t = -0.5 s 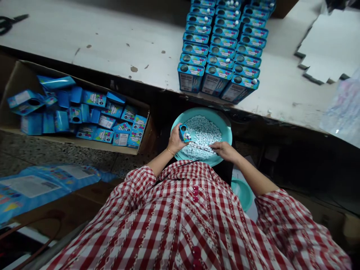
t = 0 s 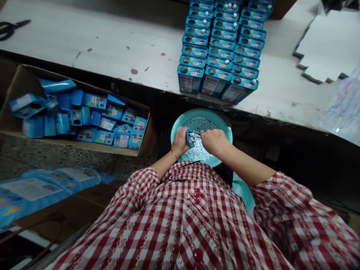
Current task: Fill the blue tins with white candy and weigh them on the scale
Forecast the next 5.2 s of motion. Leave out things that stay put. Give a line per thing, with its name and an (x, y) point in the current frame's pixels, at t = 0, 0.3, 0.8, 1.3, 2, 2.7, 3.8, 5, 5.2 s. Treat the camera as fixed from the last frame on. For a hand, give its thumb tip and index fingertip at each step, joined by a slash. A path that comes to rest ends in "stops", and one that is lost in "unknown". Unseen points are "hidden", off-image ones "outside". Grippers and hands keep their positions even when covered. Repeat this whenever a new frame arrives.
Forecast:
blue candy tin: (190, 139) (187, 137) (184, 135) (182, 133) (188, 136) (185, 133) (189, 136) (163, 87) (157, 61)
narrow metal scoop: (199, 135) (210, 133) (197, 152) (204, 141) (200, 133) (199, 151) (200, 133) (203, 144) (202, 143)
left hand: (194, 144)/(187, 128) (193, 144)/(183, 127) (193, 143)/(180, 125) (192, 140)/(177, 123) (193, 143)/(184, 126) (192, 142)/(182, 124) (194, 144)/(186, 126) (179, 89)/(153, 75) (174, 66)/(143, 49)
right hand: (204, 138)/(202, 138) (219, 136)/(212, 133) (206, 152)/(200, 153) (217, 142)/(209, 144) (211, 134)/(206, 135) (205, 151)/(200, 151) (212, 135)/(208, 136) (215, 149)/(209, 146) (214, 150)/(208, 147)

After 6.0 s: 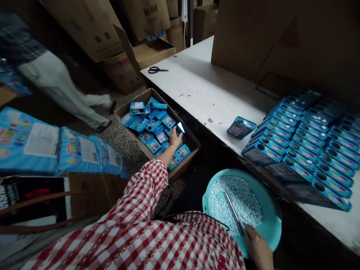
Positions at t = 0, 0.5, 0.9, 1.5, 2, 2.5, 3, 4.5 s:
blue candy tin: (180, 130) (178, 135) (187, 148) (237, 207) (215, 185) (226, 205) (215, 194) (229, 197)
narrow metal scoop: (233, 211) (234, 213) (233, 211) (229, 206) (226, 201) (230, 201) (253, 198) (251, 212)
left hand: (181, 134)/(177, 128) (179, 130)/(176, 129) (185, 151)/(184, 143) (234, 219)/(238, 198) (218, 188)/(213, 179) (231, 205)/(225, 193) (221, 192)/(215, 185) (227, 200)/(231, 193)
right hand: (247, 232)/(240, 224) (246, 233)/(240, 225) (245, 225)/(239, 218) (239, 217)/(237, 210) (235, 218)/(232, 212) (238, 218)/(234, 212) (256, 212)/(251, 209) (272, 229)/(264, 225)

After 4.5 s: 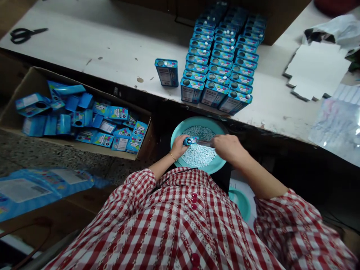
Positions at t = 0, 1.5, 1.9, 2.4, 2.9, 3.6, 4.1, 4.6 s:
narrow metal scoop: (205, 143) (203, 144) (195, 154) (200, 153) (194, 143) (197, 158) (201, 147) (195, 145)
left hand: (189, 145)/(190, 138) (188, 145)/(189, 139) (188, 144)/(185, 136) (187, 144)/(185, 136) (188, 146)/(189, 138) (187, 143)/(184, 136) (188, 145)/(187, 137) (187, 146)/(187, 138)
right hand: (219, 144)/(215, 146) (214, 147)/(212, 148) (201, 153)/(198, 153) (209, 155)/(204, 153) (199, 146)/(198, 147) (202, 159)/(197, 159) (209, 150)/(202, 149) (205, 146)/(204, 146)

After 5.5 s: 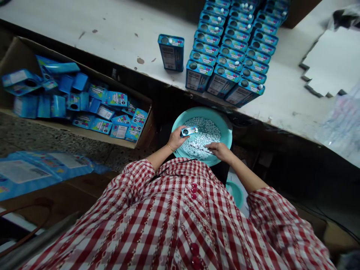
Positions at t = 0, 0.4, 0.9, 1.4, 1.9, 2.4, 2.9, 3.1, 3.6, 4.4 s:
blue candy tin: (188, 132) (192, 136) (191, 133) (192, 137) (177, 98) (170, 63) (183, 43) stops
narrow metal scoop: (200, 149) (200, 139) (203, 140) (207, 145) (227, 132) (253, 122) (278, 100) stops
teal basin of white candy: (201, 137) (201, 137) (201, 137) (201, 137) (201, 137) (201, 137) (201, 137) (201, 137) (185, 144) (123, 106)
left hand: (189, 136)/(187, 128) (187, 139)/(191, 131) (190, 138)/(190, 130) (184, 138)/(192, 135) (180, 105)/(173, 94) (172, 77)/(163, 45) (180, 62)/(156, 32) (176, 124)/(166, 113) (160, 147)/(156, 146) (135, 144)/(132, 134)
right hand: (210, 149)/(203, 147) (206, 141)/(203, 142) (216, 146)/(211, 145) (212, 148)/(211, 149) (238, 142)/(232, 137) (263, 127)/(258, 123) (293, 109)/(290, 101) (242, 138)/(242, 135) (212, 153)/(210, 149) (214, 120)/(208, 114)

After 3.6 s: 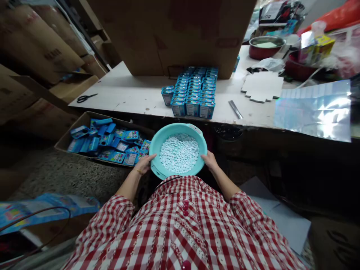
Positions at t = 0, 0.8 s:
teal basin of white candy: (178, 151) (135, 132)
left hand: (159, 155)/(156, 156) (141, 155)/(139, 150)
right hand: (202, 156)/(200, 154) (195, 130)/(191, 128)

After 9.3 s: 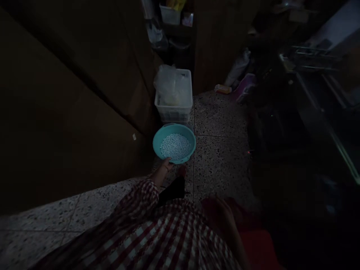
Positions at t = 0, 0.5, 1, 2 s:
teal basin of white candy: (174, 144) (181, 132) (187, 121) (181, 96)
clear plastic bag: (169, 84) (169, 84) (169, 84) (189, 86)

